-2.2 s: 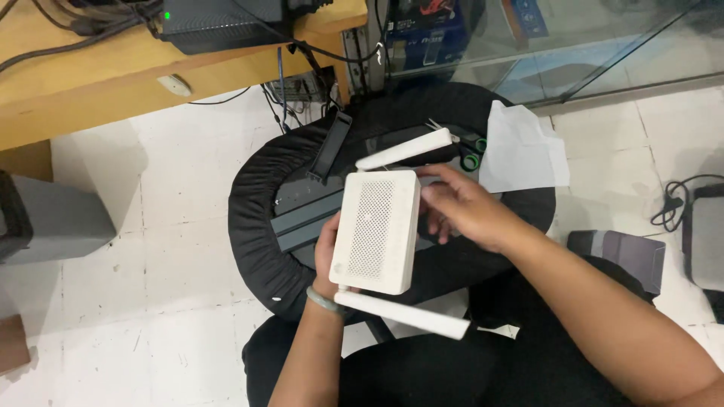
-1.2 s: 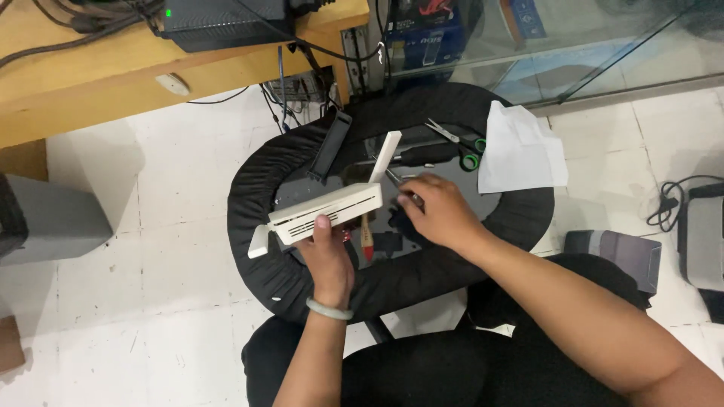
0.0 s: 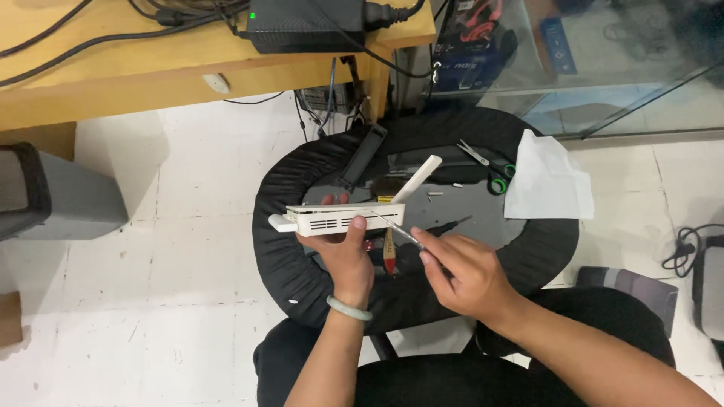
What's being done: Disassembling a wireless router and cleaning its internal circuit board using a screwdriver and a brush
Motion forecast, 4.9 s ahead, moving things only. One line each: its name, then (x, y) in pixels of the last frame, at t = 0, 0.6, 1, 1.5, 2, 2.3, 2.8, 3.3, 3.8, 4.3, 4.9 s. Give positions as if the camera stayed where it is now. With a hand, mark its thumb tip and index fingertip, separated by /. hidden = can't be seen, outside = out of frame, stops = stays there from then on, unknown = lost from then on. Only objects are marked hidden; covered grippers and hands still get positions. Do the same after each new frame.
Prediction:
white wireless router with two antennas: (346, 218) (339, 220) (323, 220) (327, 220) (350, 223) (338, 225) (336, 224) (327, 225) stops
slim silver screwdriver: (412, 239) (405, 238) (396, 236) (406, 230) (433, 236) (414, 242) (395, 243) (395, 243) (403, 234) (420, 231) (407, 232)
left hand: (365, 217)/(302, 216) (376, 220)/(286, 224) (372, 218)/(269, 232) (374, 221)/(282, 223) (391, 233)/(297, 211) (361, 231)/(315, 200) (357, 231)/(318, 207) (327, 228)/(296, 212) (317, 229)/(297, 211) (333, 240)/(317, 228) (317, 220)/(291, 212)
right hand: (425, 253)/(411, 232) (424, 257)/(411, 233) (410, 254)/(398, 231) (422, 242)/(405, 223) (446, 255)/(429, 240) (429, 257)/(412, 238) (410, 273)/(406, 247) (410, 261)/(392, 235) (424, 253)/(403, 231) (434, 247)/(419, 230) (421, 243)/(403, 222)

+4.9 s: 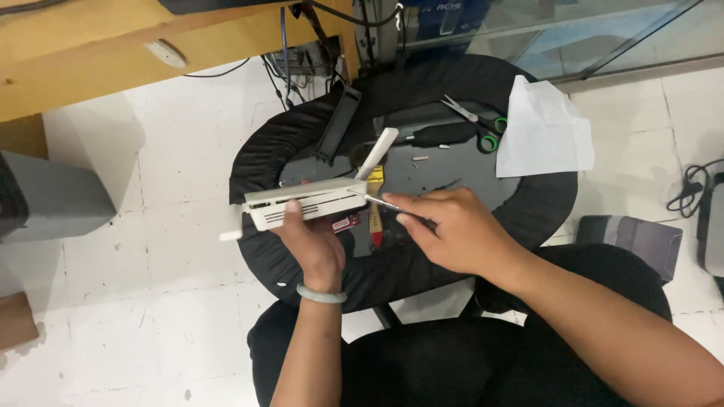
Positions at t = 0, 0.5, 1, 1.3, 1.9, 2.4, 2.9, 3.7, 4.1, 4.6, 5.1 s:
white wireless router with two antennas: (305, 202) (312, 205) (307, 204) (325, 204) (333, 206) (322, 208) (317, 209) (343, 219) (332, 213) (329, 212) (324, 205)
slim silver screwdriver: (389, 205) (370, 205) (380, 202) (422, 198) (428, 202) (385, 229) (390, 222) (378, 182) (407, 209) (392, 212) (389, 205)
left hand: (293, 200)/(267, 192) (327, 187)/(285, 192) (344, 194)/(263, 221) (362, 200)/(260, 207) (340, 198)/(322, 184) (307, 200)/(285, 185) (301, 202)/(277, 190) (387, 214)/(324, 210) (331, 201)/(293, 194) (333, 207)/(298, 194) (342, 189)/(298, 192)
right hand: (405, 216)/(383, 195) (393, 231)/(374, 206) (392, 216)/(383, 198) (425, 205)/(411, 193) (432, 206)/(414, 194) (405, 255)/(391, 223) (416, 248)/(401, 221) (391, 205)/(377, 178) (425, 232)/(408, 206) (422, 240)/(397, 215) (402, 221)/(386, 196)

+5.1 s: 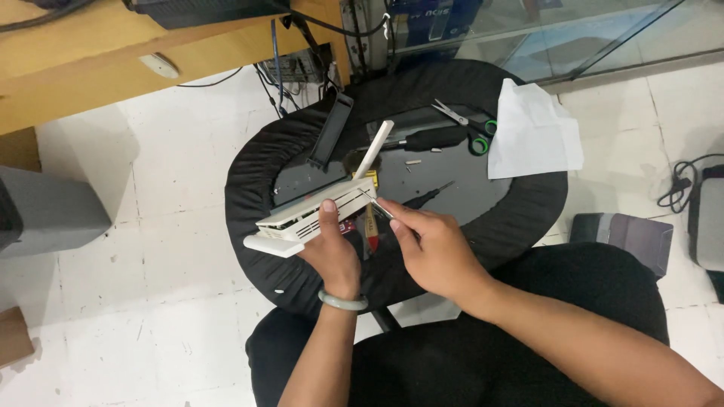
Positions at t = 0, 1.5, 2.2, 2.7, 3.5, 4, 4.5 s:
white wireless router with two antennas: (318, 209) (324, 208) (334, 206) (331, 204) (375, 225) stops
slim silver screwdriver: (382, 208) (402, 195) (438, 215) (410, 176) (428, 168) stops
left hand: (335, 193)/(292, 198) (344, 185)/(318, 198) (349, 208)/(320, 183) (322, 208)/(312, 173) (387, 222)/(376, 195) (388, 222)/(378, 201) (387, 219)/(367, 195)
right hand: (395, 223)/(379, 199) (404, 200)/(389, 190) (464, 212)/(437, 213) (414, 188)/(415, 174) (400, 264)/(374, 198) (407, 265)/(378, 214) (401, 262)/(371, 194)

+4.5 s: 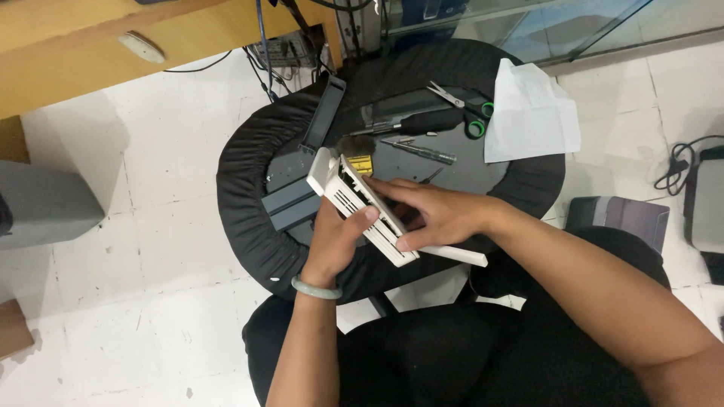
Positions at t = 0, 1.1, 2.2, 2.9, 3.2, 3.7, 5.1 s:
white wireless router with two antennas: (369, 213) (389, 228) (363, 217) (373, 221) (383, 230) (388, 230) (361, 203)
left hand: (380, 205)/(361, 182) (410, 278)/(369, 172) (358, 210)/(348, 171) (367, 213)/(342, 170) (392, 229)/(355, 172) (395, 230)/(355, 168) (363, 205)/(376, 178)
right hand: (396, 249)/(365, 180) (395, 278)/(390, 172) (412, 261)/(370, 282) (393, 267)/(378, 175) (393, 255)/(376, 175) (402, 257)/(378, 175) (402, 187)/(392, 163)

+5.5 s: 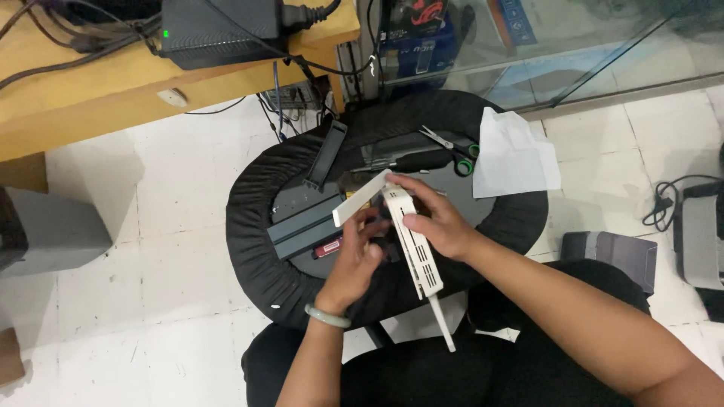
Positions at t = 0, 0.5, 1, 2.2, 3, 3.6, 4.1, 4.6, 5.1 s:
white wireless router with two antennas: (412, 240) (407, 255) (402, 249) (406, 261) (402, 260) (390, 252) (364, 230) (372, 229) (372, 230)
slim silver screwdriver: (417, 187) (417, 187) (417, 187) (417, 187) (417, 187) (417, 187) (413, 190) (430, 221) (429, 214)
left hand: (376, 247)/(369, 207) (402, 248)/(378, 209) (323, 233)/(346, 215) (412, 278)/(386, 239) (400, 288)/(388, 257) (402, 297)/(369, 201) (379, 259)/(342, 189) (393, 278)/(345, 196) (386, 264)/(344, 194)
right hand: (404, 215)/(394, 173) (398, 225)/(383, 195) (388, 266)/(396, 198) (400, 269)/(382, 230) (403, 291)/(388, 247) (390, 282)/(389, 209) (427, 200)/(426, 192) (451, 217)/(438, 205) (449, 210)/(438, 209)

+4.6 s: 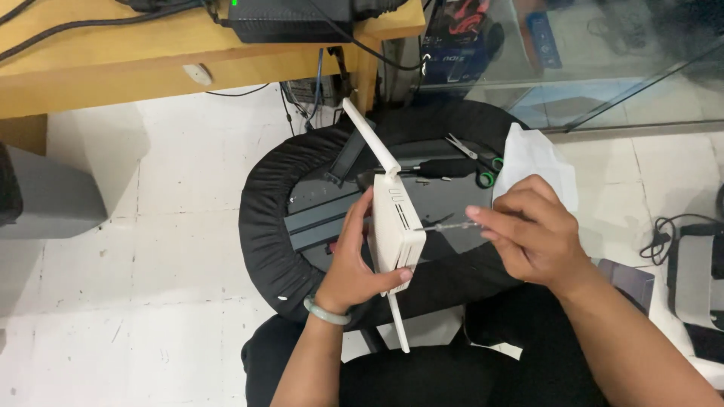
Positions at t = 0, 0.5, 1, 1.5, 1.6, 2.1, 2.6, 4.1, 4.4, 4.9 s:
white wireless router with two antennas: (394, 228) (394, 229) (381, 225) (376, 221) (371, 220) (373, 219) (383, 221) (405, 234) (413, 239) (411, 234)
slim silver screwdriver: (462, 225) (462, 218) (439, 224) (432, 217) (428, 217) (434, 224) (430, 220) (479, 243) (484, 250) (474, 243)
left hand: (411, 279)/(369, 191) (407, 265)/(367, 189) (401, 236)/(348, 188) (409, 229)/(340, 194) (405, 230)/(334, 193) (397, 233)/(338, 191) (409, 240)/(352, 195) (414, 277)/(367, 206) (419, 283)/(386, 210) (416, 275)/(379, 211)
right hand: (482, 223)/(470, 210) (482, 216)/(472, 213) (461, 229)/(451, 227) (457, 228)/(436, 222) (455, 227)/(435, 221) (455, 232)/(437, 226) (455, 232)/(434, 224) (503, 243)/(498, 248) (514, 264)/(502, 254) (482, 248)/(486, 244)

